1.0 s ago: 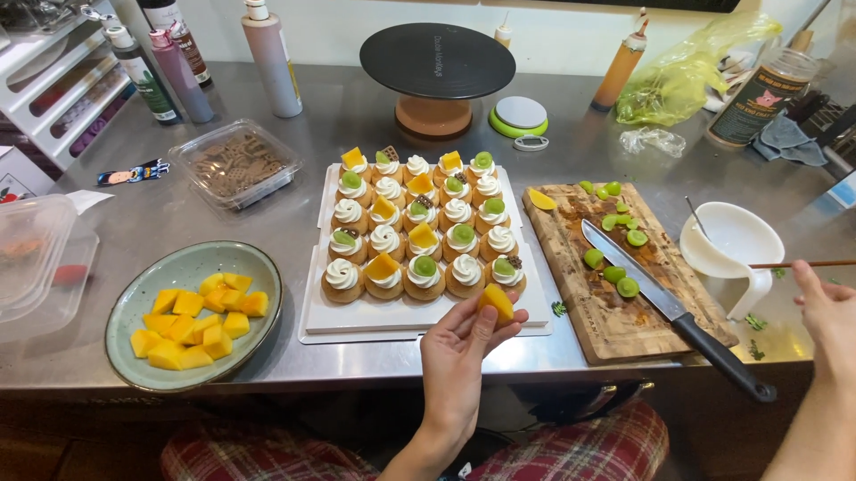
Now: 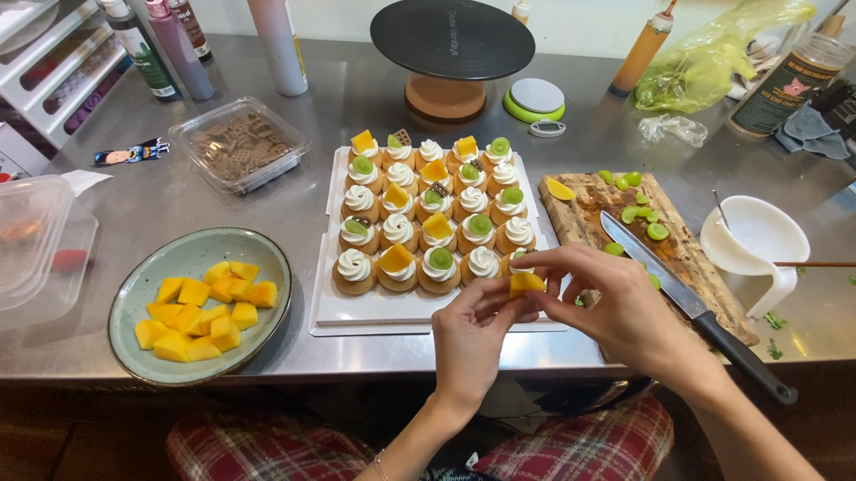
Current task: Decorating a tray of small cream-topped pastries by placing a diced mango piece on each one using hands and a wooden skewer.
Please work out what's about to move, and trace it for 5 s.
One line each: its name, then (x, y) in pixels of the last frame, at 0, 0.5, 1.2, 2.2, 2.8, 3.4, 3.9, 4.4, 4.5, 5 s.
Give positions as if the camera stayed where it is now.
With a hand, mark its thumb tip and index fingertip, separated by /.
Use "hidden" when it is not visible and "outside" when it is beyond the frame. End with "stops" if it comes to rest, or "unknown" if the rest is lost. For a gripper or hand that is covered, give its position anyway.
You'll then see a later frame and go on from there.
diced yellow mango piece: (526, 283) (542, 269) (522, 219) (519, 229) stops
left hand: (528, 301)/(524, 280) (547, 289)/(550, 279) (451, 228)/(436, 198) (276, 293)/(268, 263) (327, 309)/(295, 271) (318, 277)/(316, 250) stops
right hand: (531, 298)/(514, 268) (543, 283)/(530, 252) (524, 228)/(521, 211) (561, 196)/(556, 179) (582, 294)/(600, 258) (594, 293)/(580, 261) (593, 292)/(578, 261) stops

